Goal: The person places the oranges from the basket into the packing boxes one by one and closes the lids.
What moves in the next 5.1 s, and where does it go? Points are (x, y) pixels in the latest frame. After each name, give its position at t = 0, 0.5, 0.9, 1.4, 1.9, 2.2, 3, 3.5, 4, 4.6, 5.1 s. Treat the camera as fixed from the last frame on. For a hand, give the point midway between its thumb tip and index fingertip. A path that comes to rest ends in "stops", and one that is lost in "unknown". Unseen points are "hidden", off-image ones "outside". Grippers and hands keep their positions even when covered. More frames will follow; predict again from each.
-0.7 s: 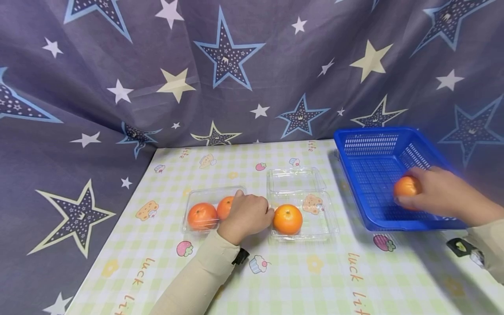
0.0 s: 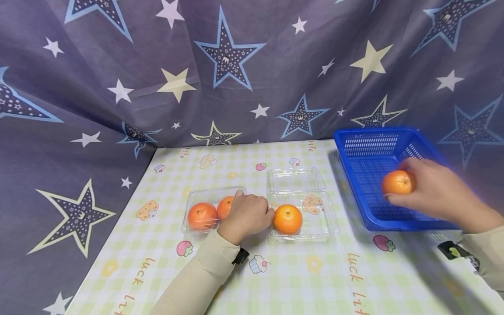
orange: (398, 185) (384, 186) (371, 188) (354, 192) (337, 196) (328, 200) (312, 209) (310, 211) stops
right hand: (383, 186) (367, 187) (355, 188) (338, 193) (323, 198) (314, 201) (299, 210) (297, 212) stops

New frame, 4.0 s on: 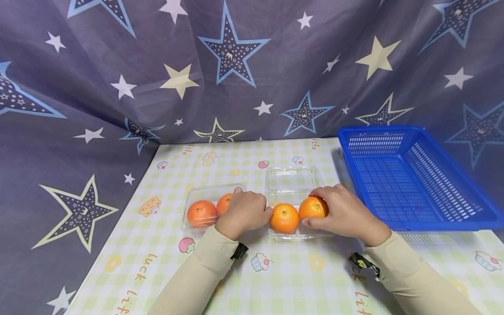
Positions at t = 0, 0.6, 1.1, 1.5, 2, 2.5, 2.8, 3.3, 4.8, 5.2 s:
left hand: (258, 212) (258, 211) (258, 211) (258, 211) (258, 210) (264, 187) (267, 187) (269, 187) (263, 180) (261, 179)
right hand: (299, 211) (298, 210) (298, 211) (298, 211) (298, 210) (310, 192) (314, 189) (313, 189) (319, 182) (319, 181)

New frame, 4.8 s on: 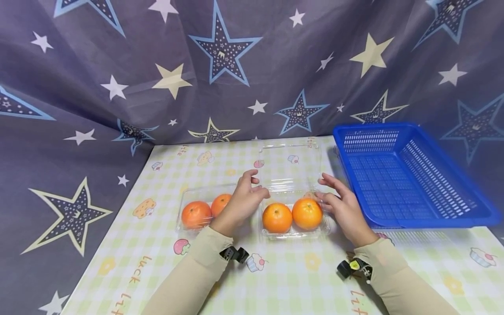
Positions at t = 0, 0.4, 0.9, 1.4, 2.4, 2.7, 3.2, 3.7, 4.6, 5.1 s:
clear plastic clamshell box: (293, 199) (292, 200) (290, 204) (291, 212) (291, 212) (288, 208) stops
left hand: (257, 180) (255, 179) (252, 179) (253, 192) (256, 211) (254, 209) (255, 219) (255, 226) stops
right hand: (314, 181) (313, 180) (314, 179) (320, 188) (321, 203) (319, 204) (316, 209) (316, 217) (314, 224) (314, 224)

